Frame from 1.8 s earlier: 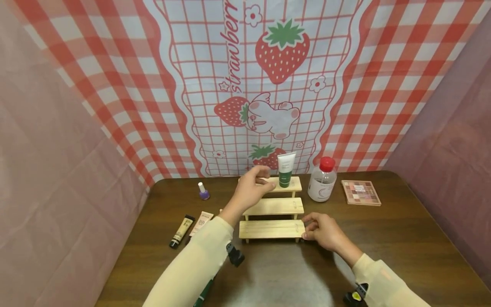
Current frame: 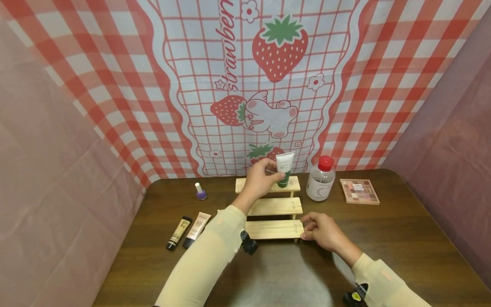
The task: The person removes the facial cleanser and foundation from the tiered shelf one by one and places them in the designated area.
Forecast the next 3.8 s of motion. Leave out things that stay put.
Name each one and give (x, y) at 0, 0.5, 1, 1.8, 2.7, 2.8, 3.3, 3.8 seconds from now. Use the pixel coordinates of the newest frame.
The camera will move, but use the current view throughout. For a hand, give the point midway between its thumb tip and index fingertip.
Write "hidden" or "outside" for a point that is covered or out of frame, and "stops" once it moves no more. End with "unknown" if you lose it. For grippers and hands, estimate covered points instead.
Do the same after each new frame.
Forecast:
white and green facial cleanser tube: (284, 169) (283, 170) (265, 178) (191, 222) (162, 270) (163, 272) (160, 277) (160, 278)
left hand: (281, 170) (281, 170) (262, 178) (189, 220) (161, 266) (160, 267) (158, 271) (158, 272)

